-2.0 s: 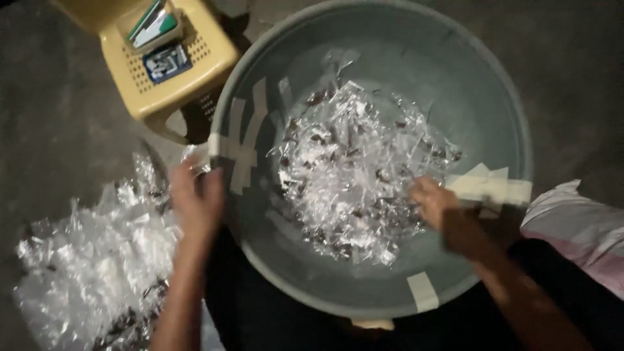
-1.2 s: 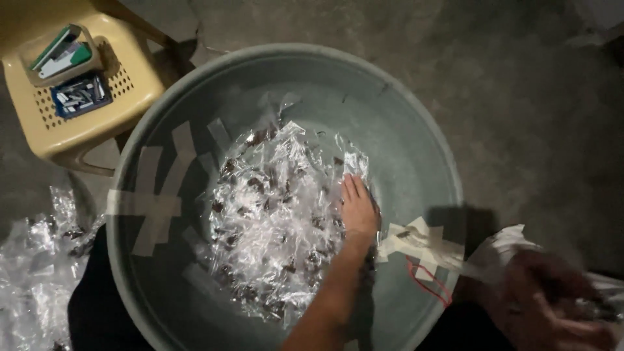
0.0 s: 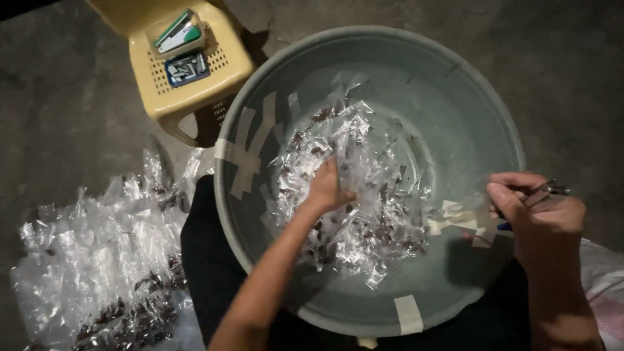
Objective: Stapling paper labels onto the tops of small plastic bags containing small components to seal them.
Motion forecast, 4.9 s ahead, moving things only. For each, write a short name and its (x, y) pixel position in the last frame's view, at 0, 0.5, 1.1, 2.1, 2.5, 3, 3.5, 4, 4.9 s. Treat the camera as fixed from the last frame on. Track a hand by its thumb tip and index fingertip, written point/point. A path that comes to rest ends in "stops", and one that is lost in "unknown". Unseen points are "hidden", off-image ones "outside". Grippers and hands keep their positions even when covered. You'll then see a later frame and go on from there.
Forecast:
metal stapler with blue tip: (534, 199) (488, 196) (448, 186) (434, 195) (623, 210) (523, 206) (456, 203) (453, 203) (418, 200)
bunch of small clear plastic bags: (454, 203) (425, 207) (384, 203) (370, 226) (490, 184) (441, 218) (392, 208) (379, 222) (369, 233)
left hand: (355, 197)/(333, 153) (363, 160)/(366, 148) (367, 211)/(374, 172) (396, 239)/(398, 210) (353, 204)/(353, 186) (366, 175)/(360, 169) (386, 207)/(374, 183) (353, 235)/(332, 183) (367, 220)/(375, 247)
right hand: (498, 192)/(497, 184) (456, 194)/(455, 169) (433, 157)/(427, 157) (389, 200)/(392, 182) (567, 188)/(578, 179) (473, 203)/(475, 189) (415, 201)/(416, 168) (409, 206)/(418, 195) (407, 169)/(411, 163)

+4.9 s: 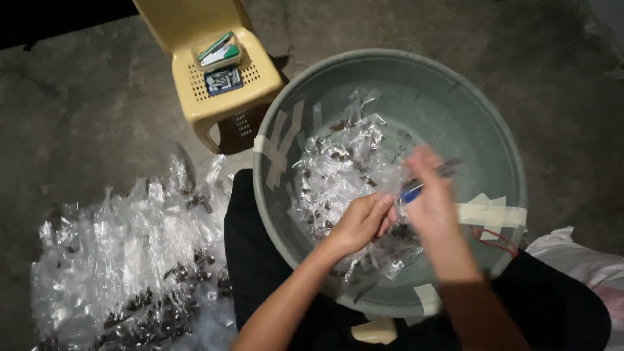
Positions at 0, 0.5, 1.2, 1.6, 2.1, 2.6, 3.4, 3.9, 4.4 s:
metal stapler with blue tip: (429, 180) (405, 177) (405, 182) (405, 185) (447, 175) (446, 166) (434, 160) (455, 159) (534, 174)
bunch of small clear plastic bags: (388, 210) (378, 229) (153, 270) hidden hidden hidden hidden hidden hidden
bunch of small clear plastic bags: hidden hidden hidden (381, 199) (406, 181) (400, 185) (382, 186) (400, 187) (453, 182)
left hand: (387, 197)/(393, 221) (387, 228)/(382, 247) (162, 284)/(147, 282) (279, 176)/(276, 166) (343, 157)/(340, 162) (386, 157)/(376, 150) (373, 163)/(381, 153) (389, 184)/(393, 193) (371, 226)/(371, 226)
right hand: (419, 153)/(422, 150) (398, 149)/(396, 183) (393, 186)/(402, 193) (392, 192)/(393, 188) (422, 173)/(424, 166) (416, 164)/(420, 143) (399, 161)/(403, 155) (421, 164)/(412, 145) (501, 167)/(497, 171)

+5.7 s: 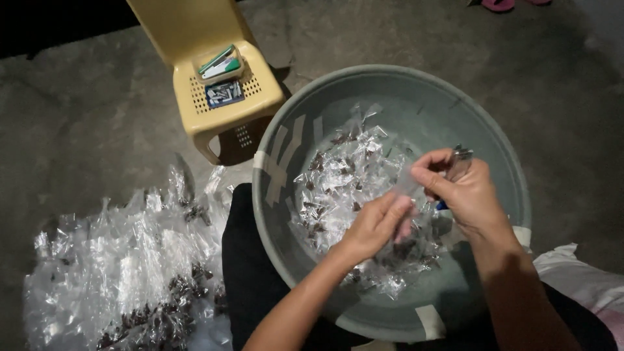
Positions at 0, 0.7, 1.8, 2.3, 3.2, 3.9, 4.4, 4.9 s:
metal stapler with blue tip: (453, 173) (416, 184) (426, 218) (482, 215) (515, 203) (534, 199) (558, 204) (577, 206)
bunch of small clear plastic bags: (400, 203) (382, 219) hidden hidden hidden hidden hidden hidden
bunch of small clear plastic bags: hidden hidden (405, 233) (434, 222) (454, 207) (466, 213) (476, 226) (493, 201)
left hand: (404, 199)/(412, 219) (391, 220)/(390, 240) (239, 240)/(232, 221) (325, 207)/(305, 203) (349, 204)/(341, 202) (382, 192)/(372, 160) (439, 264)/(438, 262) (367, 189)/(353, 189)
right hand: (413, 171)/(419, 166) (413, 151)/(398, 184) (416, 231)/(417, 221) (460, 219)/(465, 219) (479, 203)/(483, 198) (496, 197)/(499, 179) (522, 193)/(527, 187) (531, 190)/(535, 187)

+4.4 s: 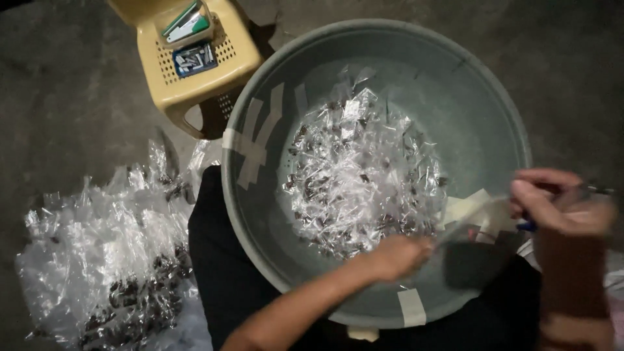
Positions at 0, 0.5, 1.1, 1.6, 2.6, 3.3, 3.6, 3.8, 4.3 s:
metal stapler with blue tip: (564, 203) (587, 207) (480, 194) (471, 185) (554, 208) (538, 208) (471, 195) (439, 187) (457, 178)
bunch of small clear plastic bags: (466, 220) (486, 196) (416, 202) (404, 205) (467, 184) (446, 196) (404, 203) (380, 194) (384, 200)
left hand: (423, 257)/(423, 254) (355, 169)/(341, 169) (393, 170)/(396, 153) (377, 173)/(397, 180) (318, 209)/(321, 200) (325, 156)/(319, 162) (359, 151)/(358, 136) (373, 183)/(376, 154) (362, 216)/(372, 181)
right hand: (522, 188)/(528, 180) (533, 185)/(538, 181) (447, 188)/(444, 155) (433, 169)/(432, 161) (517, 194)/(520, 185) (493, 197)/(494, 200) (434, 197)/(433, 167) (406, 188)/(406, 159) (418, 168)/(418, 155)

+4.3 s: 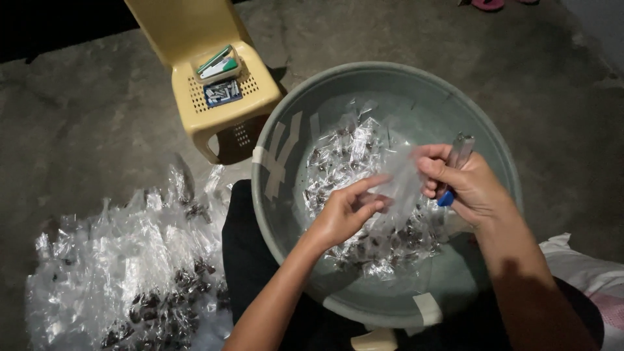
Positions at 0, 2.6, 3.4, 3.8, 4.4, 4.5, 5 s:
metal stapler with blue tip: (455, 168) hidden (477, 191) (463, 199) (440, 193) (437, 190) (430, 191)
bunch of small clear plastic bags: (398, 190) (154, 271) hidden hidden hidden hidden hidden
bunch of small clear plastic bags: hidden hidden (434, 197) (421, 203) (396, 199) (388, 204) (382, 207)
left hand: (381, 204)/(388, 175) (178, 268)/(144, 276) (356, 200)/(350, 191) (352, 199)/(354, 197) (389, 191)/(384, 185) (384, 192)/(382, 189) (361, 173)/(356, 163)
right hand: (425, 162)/(423, 153) (446, 180)/(448, 188) (458, 200)/(454, 197) (443, 203)/(442, 200) (417, 180)/(413, 173) (409, 180)/(409, 176) (401, 187)/(402, 180)

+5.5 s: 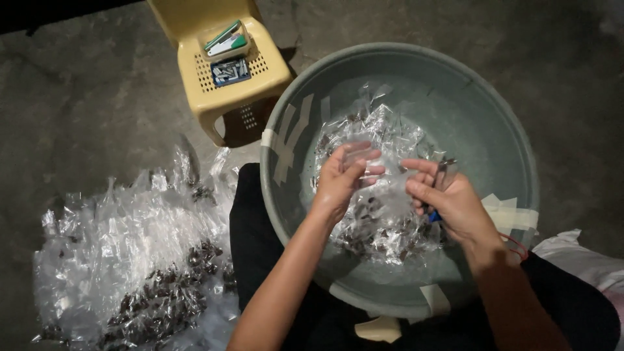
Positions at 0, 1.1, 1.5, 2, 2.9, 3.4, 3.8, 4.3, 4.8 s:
metal stapler with blue tip: (442, 187) (428, 179) (447, 177) (473, 167) (527, 176) (472, 164) (435, 175) (448, 150) (440, 232)
bunch of small clear plastic bags: (390, 198) (387, 198) (390, 194) (418, 194) (466, 189) (413, 187) (394, 183) (399, 206) (137, 255)
left hand: (364, 159)/(365, 145) (390, 184)/(389, 179) (360, 153)/(375, 152) (425, 207)/(418, 200) (401, 160)/(405, 159) (425, 184)/(426, 184) (397, 177)/(400, 201) (394, 226)/(389, 235) (140, 264)/(122, 273)
right hand: (409, 183)/(409, 163) (402, 172)/(400, 166) (412, 173)/(414, 162) (439, 172)/(438, 162) (490, 176)/(488, 162) (432, 163)/(438, 159) (421, 148)/(412, 141) (438, 119)/(433, 155) (443, 232)/(429, 228)

